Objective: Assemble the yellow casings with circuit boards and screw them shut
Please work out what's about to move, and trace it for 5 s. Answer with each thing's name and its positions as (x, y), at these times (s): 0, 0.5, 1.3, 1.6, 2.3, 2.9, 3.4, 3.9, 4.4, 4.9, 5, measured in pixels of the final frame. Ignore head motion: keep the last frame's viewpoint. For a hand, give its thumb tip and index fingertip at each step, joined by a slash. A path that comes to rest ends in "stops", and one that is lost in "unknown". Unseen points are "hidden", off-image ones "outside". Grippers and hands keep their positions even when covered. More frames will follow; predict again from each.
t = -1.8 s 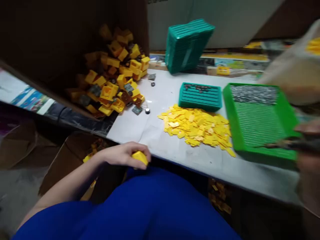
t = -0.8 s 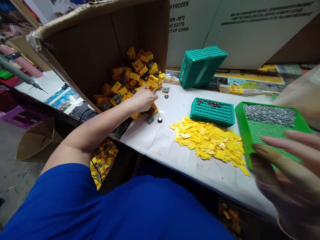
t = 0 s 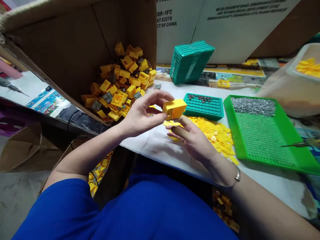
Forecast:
yellow casing with wired circuit board: (174, 109) (161, 105) (164, 133) (176, 145) (178, 157) (189, 158) (197, 156) (189, 147) (194, 164) (186, 148) (186, 145)
yellow casing with wired circuit board: (171, 124) (157, 118) stops
left hand: (168, 117)/(173, 104) (158, 113)/(155, 101) (166, 146)/(173, 149) (178, 159)/(182, 158) (170, 160)/(175, 157) (192, 168)/(188, 151) (208, 172)/(200, 151) (198, 155)/(191, 140) (192, 169)/(200, 157) (198, 155)/(190, 142) (198, 152)/(190, 139)
right hand: (169, 128)/(166, 119) (165, 134)/(162, 131) (185, 146)/(181, 140) (196, 157)/(193, 151) (206, 165)/(204, 162) (206, 161)/(202, 160) (205, 160)/(205, 165) (218, 152)/(217, 142) (206, 155)/(208, 152) (209, 156)/(218, 149) (207, 160)/(211, 154)

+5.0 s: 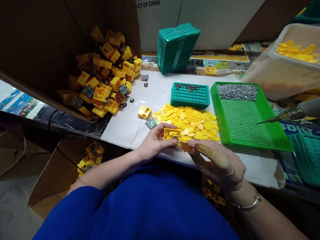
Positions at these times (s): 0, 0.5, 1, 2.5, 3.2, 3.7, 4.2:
yellow casing with wired circuit board: (172, 137) (176, 136) (175, 139) (183, 140) (184, 138) (181, 136) (180, 136)
left hand: (183, 142)/(176, 130) (184, 144)/(180, 130) (181, 144)/(180, 133) (183, 140)/(188, 132) (189, 145)/(192, 132) (188, 147)/(188, 129) (192, 137)/(186, 132)
right hand: (193, 149)/(193, 144) (190, 161)/(179, 157) (187, 155)/(180, 154) unknown

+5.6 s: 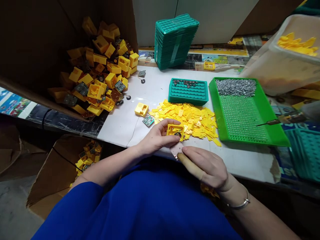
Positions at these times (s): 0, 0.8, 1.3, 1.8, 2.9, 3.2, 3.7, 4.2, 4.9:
yellow casing with wired circuit board: (175, 132) (129, 139) (16, 111) hidden hidden hidden hidden hidden hidden
yellow casing with wired circuit board: (142, 109) (142, 109) (142, 109) (142, 109) (143, 142) (148, 147) (167, 142) (170, 148) (163, 138)
left hand: (184, 138)/(179, 125) (131, 143)/(135, 127) (22, 108)/(13, 106) unknown
right hand: (190, 161)/(178, 159) (193, 149)/(196, 136) unknown

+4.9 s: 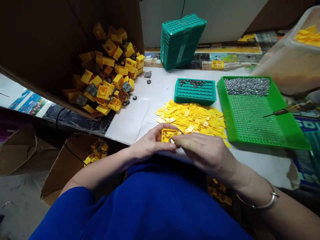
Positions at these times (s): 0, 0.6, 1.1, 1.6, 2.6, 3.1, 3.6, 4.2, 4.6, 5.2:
grey electric screwdriver: (306, 107) (306, 107) (306, 107) (306, 107) (306, 107) (306, 107) outside hidden outside outside
yellow casing with wired circuit board: (169, 137) (170, 140) (174, 135) (173, 137) (177, 136) (179, 139) (188, 141) (207, 147) stops
left hand: (179, 148)/(178, 131) (177, 147)/(178, 133) (181, 142)/(180, 128) (178, 142)/(178, 130) (177, 140)/(185, 129) (180, 137)/(184, 133) (193, 140)/(196, 134) (216, 146)/(218, 142) (216, 146)/(218, 142) (210, 146)/(217, 141)
right hand: (183, 146)/(172, 148) (185, 144)/(185, 127) (187, 153)/(179, 147) (188, 160)/(175, 157) (182, 137)/(176, 135) (187, 135)/(184, 135) outside outside outside unknown

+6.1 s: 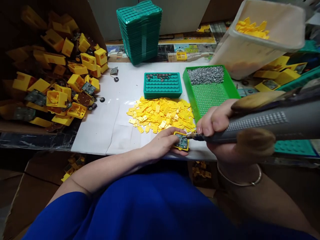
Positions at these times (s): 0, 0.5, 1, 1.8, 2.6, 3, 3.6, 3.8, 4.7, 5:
grey electric screwdriver: (267, 123) hidden (245, 71) stops
yellow casing with wired circuit board: (181, 141) (181, 142) (153, 137) (142, 135) (144, 134) (142, 137) (144, 134) (143, 139) (124, 137) (140, 137)
left hand: (180, 142)/(185, 135) (181, 143)/(185, 135) (158, 133)/(155, 131) (146, 148)/(142, 128) (148, 137)/(145, 127) (143, 135)/(143, 128) (148, 143)/(143, 127) (147, 147)/(147, 132) (125, 133)/(128, 128) (143, 133)/(144, 128)

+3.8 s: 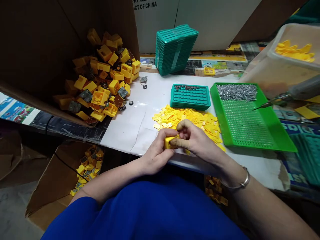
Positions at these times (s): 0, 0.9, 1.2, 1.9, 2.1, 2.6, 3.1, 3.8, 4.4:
grey electric screwdriver: (302, 91) (302, 91) (302, 91) (302, 91) (302, 91) (302, 91) hidden outside hidden
yellow casing with wired circuit board: (171, 142) (154, 137) (170, 140) (183, 147) (189, 143) (197, 146) (218, 157) (214, 149) (211, 154)
small flat yellow cover: hidden hidden (188, 137) (193, 149) (197, 141) hidden hidden hidden hidden
left hand: (176, 150)/(177, 137) (157, 134)/(157, 130) (174, 137)/(173, 132) (189, 144)/(188, 141) (197, 149)/(193, 137) (203, 152)/(203, 149) (244, 161)/(221, 153) (236, 150)/(217, 146) (219, 156)/(216, 149)
right hand: (167, 140)/(177, 135) (164, 114)/(158, 110) (191, 135)/(188, 132) (205, 156)/(193, 154) (199, 143)/(197, 142) (193, 146)/(193, 146) outside outside unknown

